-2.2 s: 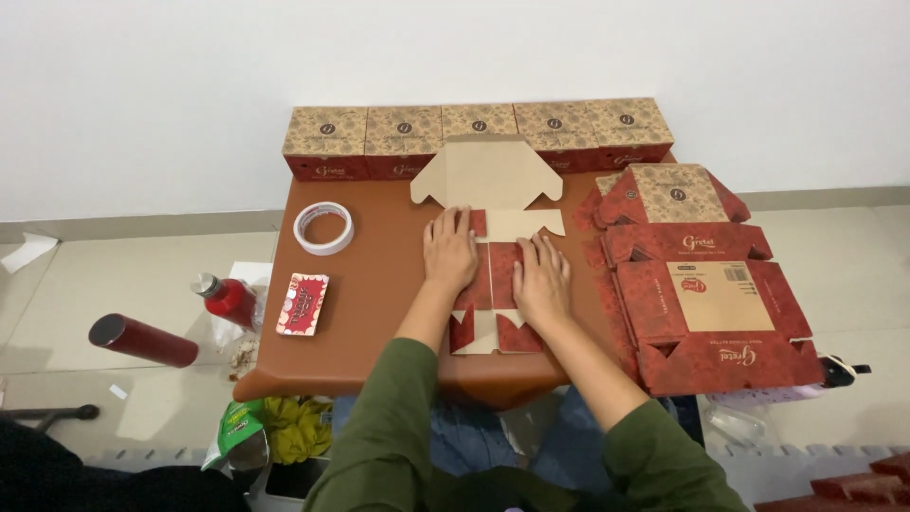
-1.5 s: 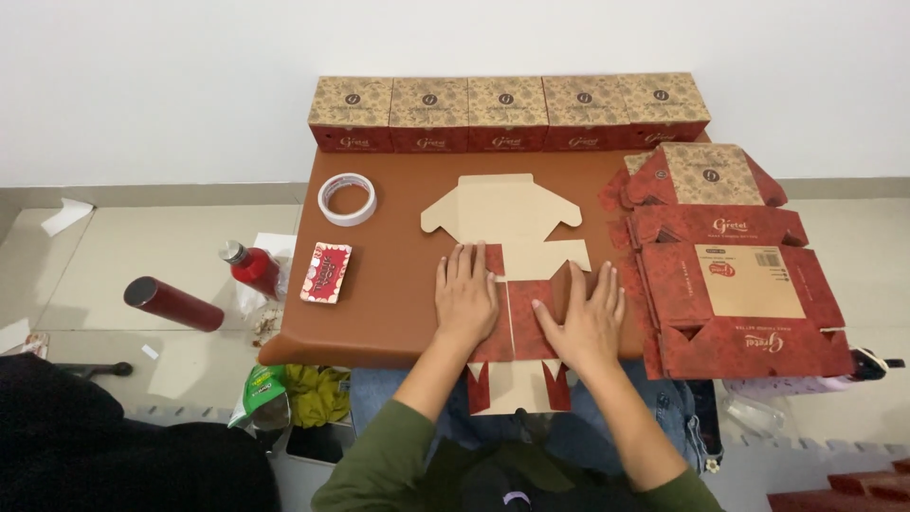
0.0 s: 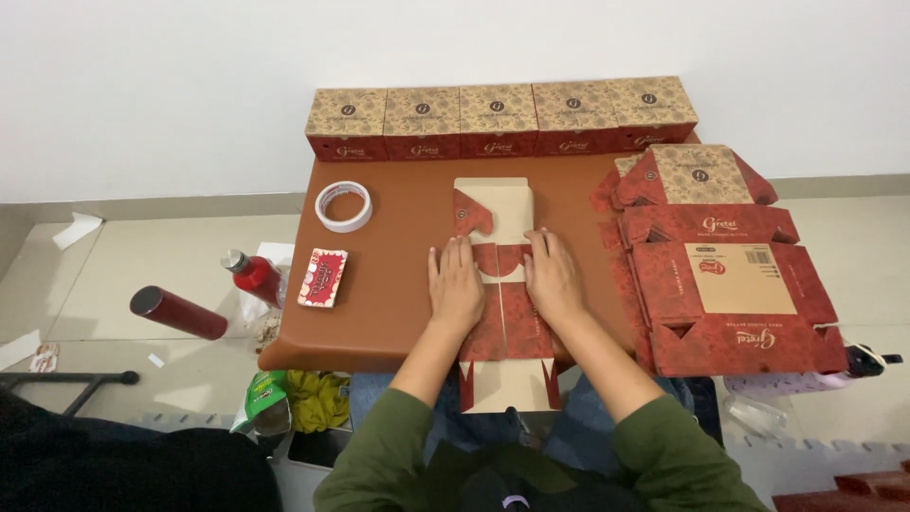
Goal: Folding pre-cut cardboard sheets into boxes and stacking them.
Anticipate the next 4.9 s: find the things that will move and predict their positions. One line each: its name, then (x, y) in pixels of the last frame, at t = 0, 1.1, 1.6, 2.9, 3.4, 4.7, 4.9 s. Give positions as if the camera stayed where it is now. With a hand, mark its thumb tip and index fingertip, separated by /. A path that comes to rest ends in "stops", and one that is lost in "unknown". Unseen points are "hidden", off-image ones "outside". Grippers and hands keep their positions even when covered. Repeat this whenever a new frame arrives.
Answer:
red and tan cardboard box: (502, 296) (502, 297) (486, 277) (481, 279) (467, 278) (492, 260) (491, 260)
left hand: (474, 267)/(468, 241) (475, 231)/(471, 202) (422, 266)/(389, 266) (529, 299)/(534, 298) (544, 314)/(547, 309) (462, 349)/(454, 350) (456, 341)/(447, 349)
right hand: (529, 259)/(526, 236) (528, 204)/(519, 180) (649, 351)/(656, 294) (573, 300)/(568, 295) (569, 308)/(560, 308) (494, 311)/(497, 308) (493, 309)/(498, 308)

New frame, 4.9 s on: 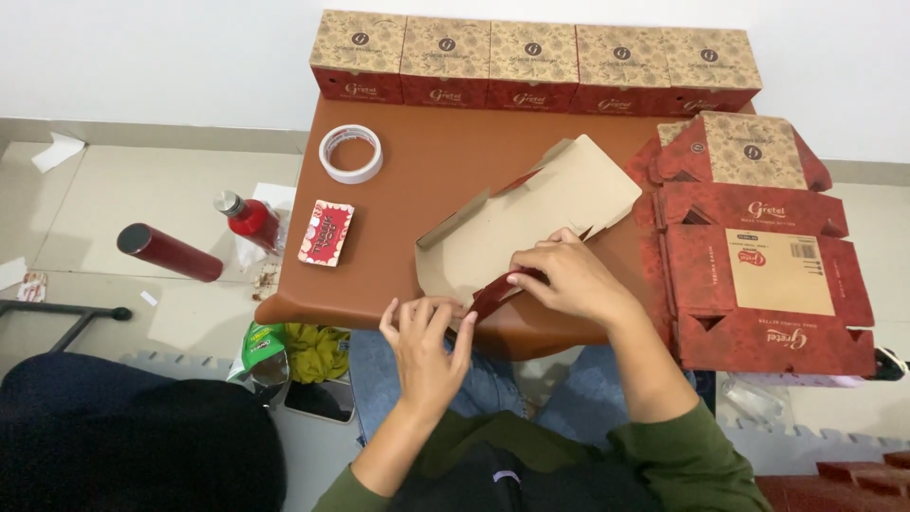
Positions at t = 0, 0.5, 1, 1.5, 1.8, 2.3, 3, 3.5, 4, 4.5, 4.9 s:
red and tan cardboard box: (520, 228) (524, 222) (524, 219) (525, 219) (517, 216) (526, 235) (529, 241) (549, 227) (540, 227) (548, 225) (542, 230)
left hand: (476, 313)/(465, 321) (493, 293)/(486, 290) (502, 296)/(498, 293) (508, 298)/(506, 294) (532, 312)/(525, 295) (498, 285)/(499, 286) (476, 262)/(479, 264) (487, 276)/(509, 260) (344, 251)/(331, 237) (332, 244)/(328, 244) (325, 246)/(325, 256)
right hand: (516, 281)/(522, 280) (563, 257)/(541, 236) (561, 258)/(556, 264) (549, 272)/(530, 275) (557, 279)/(530, 281) (534, 326)/(532, 319) (548, 314)/(543, 309) (516, 296)/(516, 275) (511, 318)/(514, 298) (520, 319)/(520, 301) (518, 326)/(523, 298)

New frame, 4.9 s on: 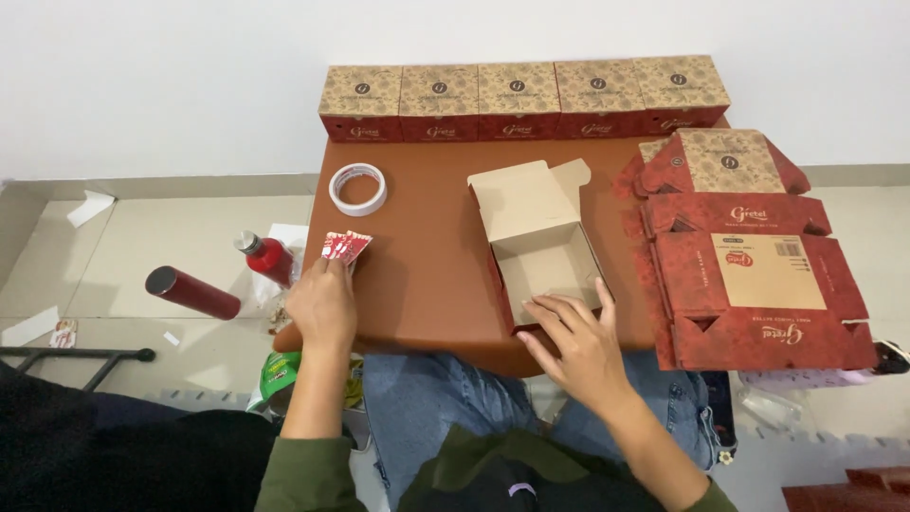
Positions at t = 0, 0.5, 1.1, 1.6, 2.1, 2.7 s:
red and white printed card: (343, 250) (513, 284) (532, 260) (544, 248) (544, 248) hidden
left hand: (339, 266)/(338, 275) (510, 299)/(513, 295) (487, 236)/(454, 215) (484, 166)/(467, 163) (481, 255)/(481, 215) (499, 284)/(509, 236)
right hand: (520, 332)/(524, 305) (529, 300)/(529, 273) (539, 262)/(552, 268) (582, 163)/(585, 144) (607, 255)/(613, 222) (607, 279)/(599, 222)

